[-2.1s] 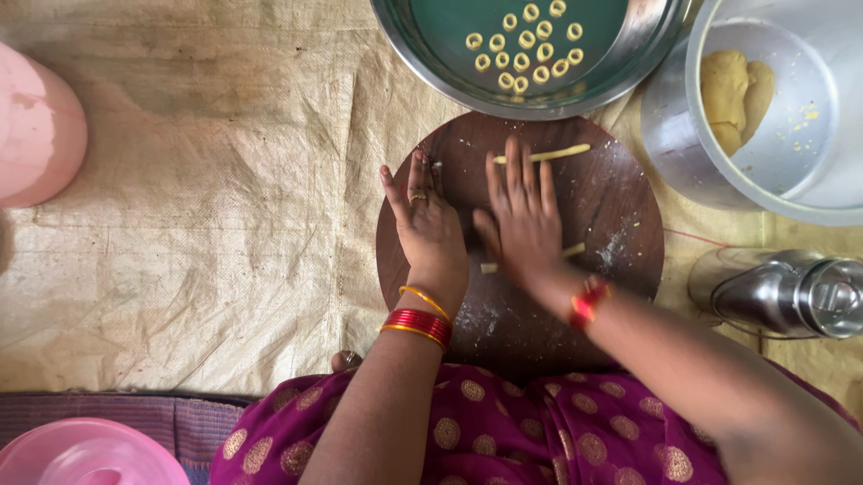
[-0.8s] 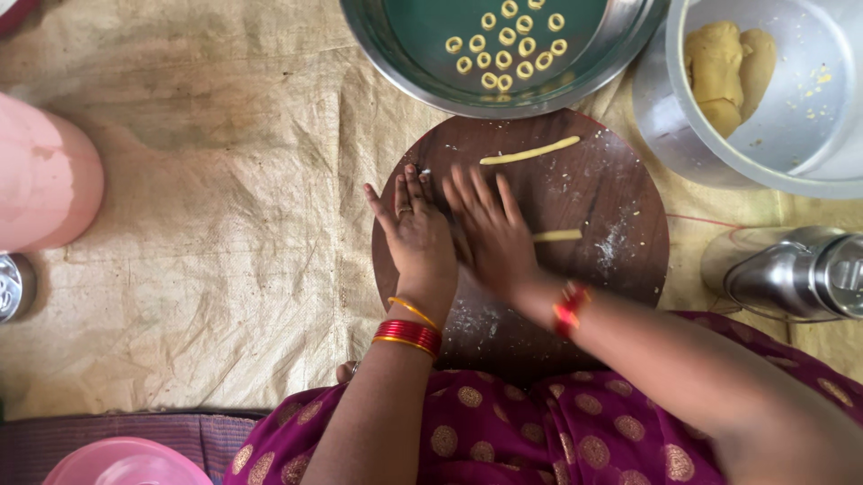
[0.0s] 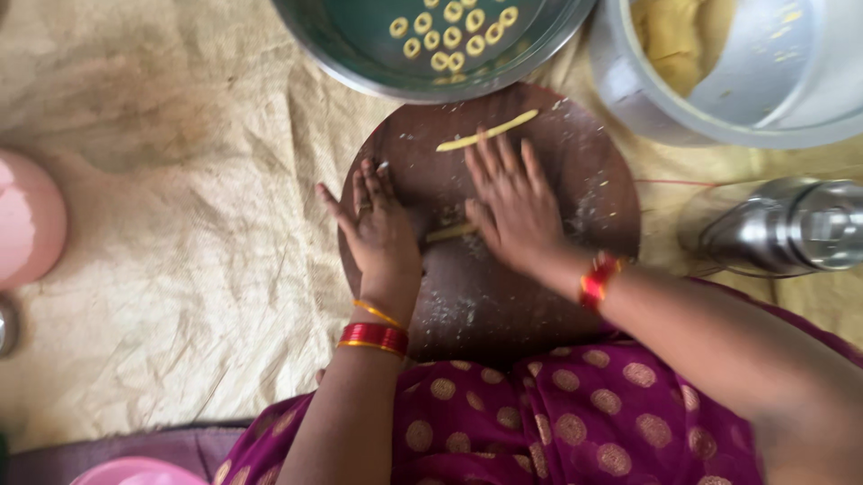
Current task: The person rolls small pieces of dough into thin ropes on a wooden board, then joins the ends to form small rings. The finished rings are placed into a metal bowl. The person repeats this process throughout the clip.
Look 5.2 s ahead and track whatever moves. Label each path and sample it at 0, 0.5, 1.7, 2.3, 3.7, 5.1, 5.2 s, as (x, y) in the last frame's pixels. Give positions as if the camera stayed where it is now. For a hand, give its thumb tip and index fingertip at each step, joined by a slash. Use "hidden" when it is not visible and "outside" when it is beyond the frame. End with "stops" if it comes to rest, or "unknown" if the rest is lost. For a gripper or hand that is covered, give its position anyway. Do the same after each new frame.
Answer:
thin yellow dough rope: (477, 226) (485, 249) (489, 260) (502, 245) (493, 217) stops
left hand: (389, 216)/(377, 165) (384, 214)/(375, 163) (388, 214)/(379, 166) (397, 210)/(383, 162) (390, 202)/(393, 168) (410, 216)/(419, 205) (434, 245)/(417, 191)
right hand: (467, 205)/(472, 146) (482, 257)/(470, 200) (500, 268)/(494, 200) (445, 269)/(436, 209) (394, 189)/(393, 134) (548, 204)/(541, 189) (524, 200)/(524, 165)

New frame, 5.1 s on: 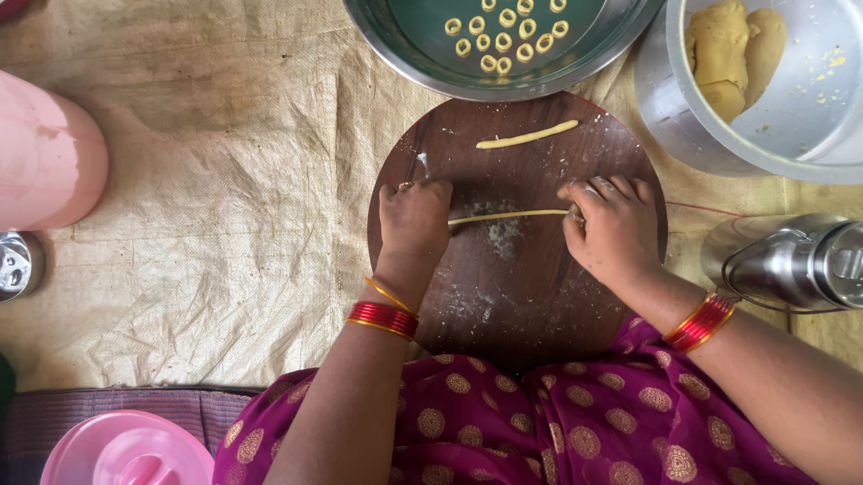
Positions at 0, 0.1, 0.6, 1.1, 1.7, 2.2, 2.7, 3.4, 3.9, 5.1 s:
thin yellow dough rope: (510, 214) (509, 215) (485, 221) (487, 208) (487, 207) (491, 215) (515, 233) (521, 230) (525, 246) (515, 238)
left hand: (433, 207)/(442, 198) (451, 240)/(441, 185) (477, 259)/(435, 166) (476, 226)/(421, 154) (469, 217)/(421, 151) (466, 220)/(420, 149) (445, 211)/(425, 151) (434, 222)/(428, 154) (415, 185)/(427, 150) (413, 139)/(368, 118)
right hand: (569, 212)/(564, 197) (547, 204)/(551, 171) (490, 216)/(502, 154) (497, 182)/(499, 127) (497, 186)/(509, 123) (508, 208)/(505, 147) (488, 256)/(494, 188) (470, 251)/(473, 188) (479, 276)/(481, 215) (417, 244)/(419, 189)

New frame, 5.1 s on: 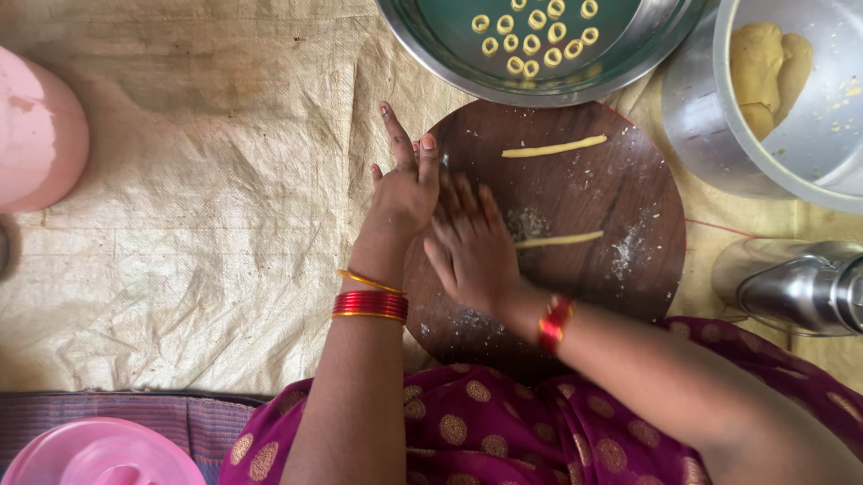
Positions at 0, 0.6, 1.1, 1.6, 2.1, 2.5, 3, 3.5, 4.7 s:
thin yellow dough rope: (529, 244) (521, 216) (523, 230) (534, 273) (521, 239) (523, 235) (533, 268) (525, 230) (529, 209)
left hand: (428, 135)/(379, 109) (433, 146)/(383, 116) (440, 146)/(393, 114) (439, 147)/(393, 114) (442, 150)/(405, 111) (443, 148)/(404, 108) (443, 152)/(405, 110) (441, 150)/(405, 110) (424, 218)/(433, 146)
right hand: (426, 245)/(431, 188) (466, 173)/(482, 114) (468, 197)/(487, 139) (518, 291)/(527, 228) (501, 206)/(513, 143) (509, 193)/(515, 133) (522, 251)/(520, 195) (538, 195)/(533, 142) (466, 178)/(480, 113)

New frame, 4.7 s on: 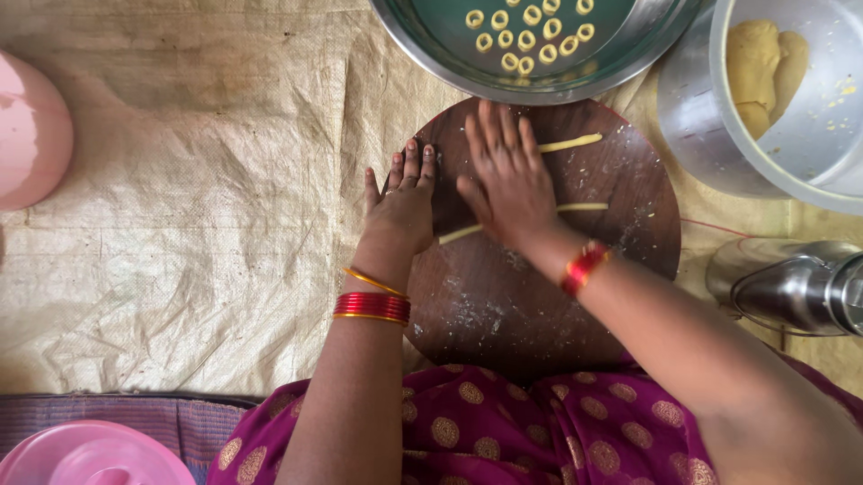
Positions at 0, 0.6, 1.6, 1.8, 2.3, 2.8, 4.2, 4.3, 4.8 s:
thin yellow dough rope: (522, 214) (522, 215) (530, 256) (526, 246) (527, 260) (525, 255) (527, 260) (523, 256) (533, 271)
left hand: (416, 222)/(426, 149) (406, 206)/(427, 147) (415, 139)/(375, 107) (416, 138)/(376, 107) (407, 131)/(372, 107) (407, 132)/(377, 107) (415, 136)/(379, 103) stops
right hand: (458, 183)/(473, 117) (455, 187)/(469, 120) (434, 282)/(438, 219) (424, 257)/(435, 200) (424, 280)/(430, 224) (438, 277)/(442, 217) (517, 266)/(533, 199) (520, 231)/(532, 168) (530, 272)/(536, 209)

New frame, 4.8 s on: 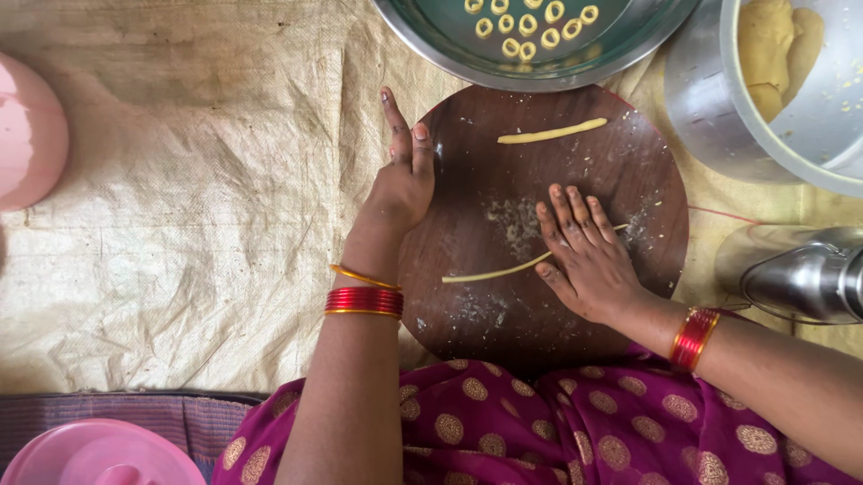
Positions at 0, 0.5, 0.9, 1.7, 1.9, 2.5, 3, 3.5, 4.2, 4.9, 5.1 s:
thin yellow dough rope: (537, 260) (530, 244) (529, 222) (523, 215) (535, 260) (533, 236) (524, 217) (534, 255) (529, 223) (524, 213) (523, 233)
left hand: (421, 126)/(382, 95) (425, 127)/(383, 94) (427, 127)/(384, 89) (428, 131)/(386, 95) (430, 132)/(388, 95) (426, 128)/(386, 92) (421, 124)/(386, 93) (401, 114)/(372, 92) (401, 113)/(371, 90) (370, 101)/(344, 81) (381, 104)/(349, 83)
right hand: (533, 261)/(539, 197) (524, 227)/(531, 164) (542, 158)/(557, 92) (540, 163)/(546, 101) (563, 233)/(562, 166) (473, 234)/(470, 178) (470, 161)/(481, 96) (433, 301)/(430, 239) (418, 219)/(430, 164) (409, 214)/(419, 159) (415, 263)/(428, 198)

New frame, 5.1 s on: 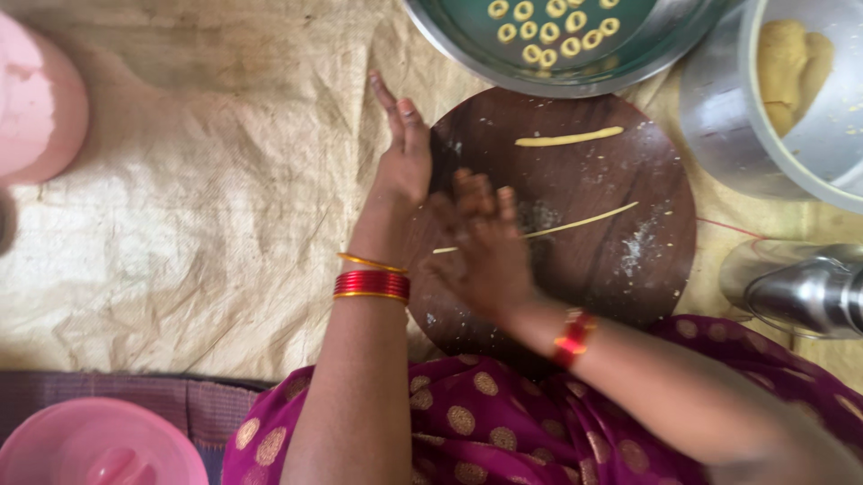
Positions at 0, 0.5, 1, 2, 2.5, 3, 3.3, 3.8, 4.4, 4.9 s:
thin yellow dough rope: (537, 233) (530, 208) (533, 209) (540, 240) (537, 215) (534, 222) (541, 247) (544, 235) (537, 216) (539, 222)
right hand: (427, 258)/(444, 194) (455, 196)/(469, 131) (456, 192)/(473, 128) (456, 274)/(472, 211) (453, 219)/(467, 151) (523, 187)/(536, 123) (539, 236)/(548, 171) (543, 226)/(549, 159) (561, 170)/(564, 111) (563, 171)/(571, 105)

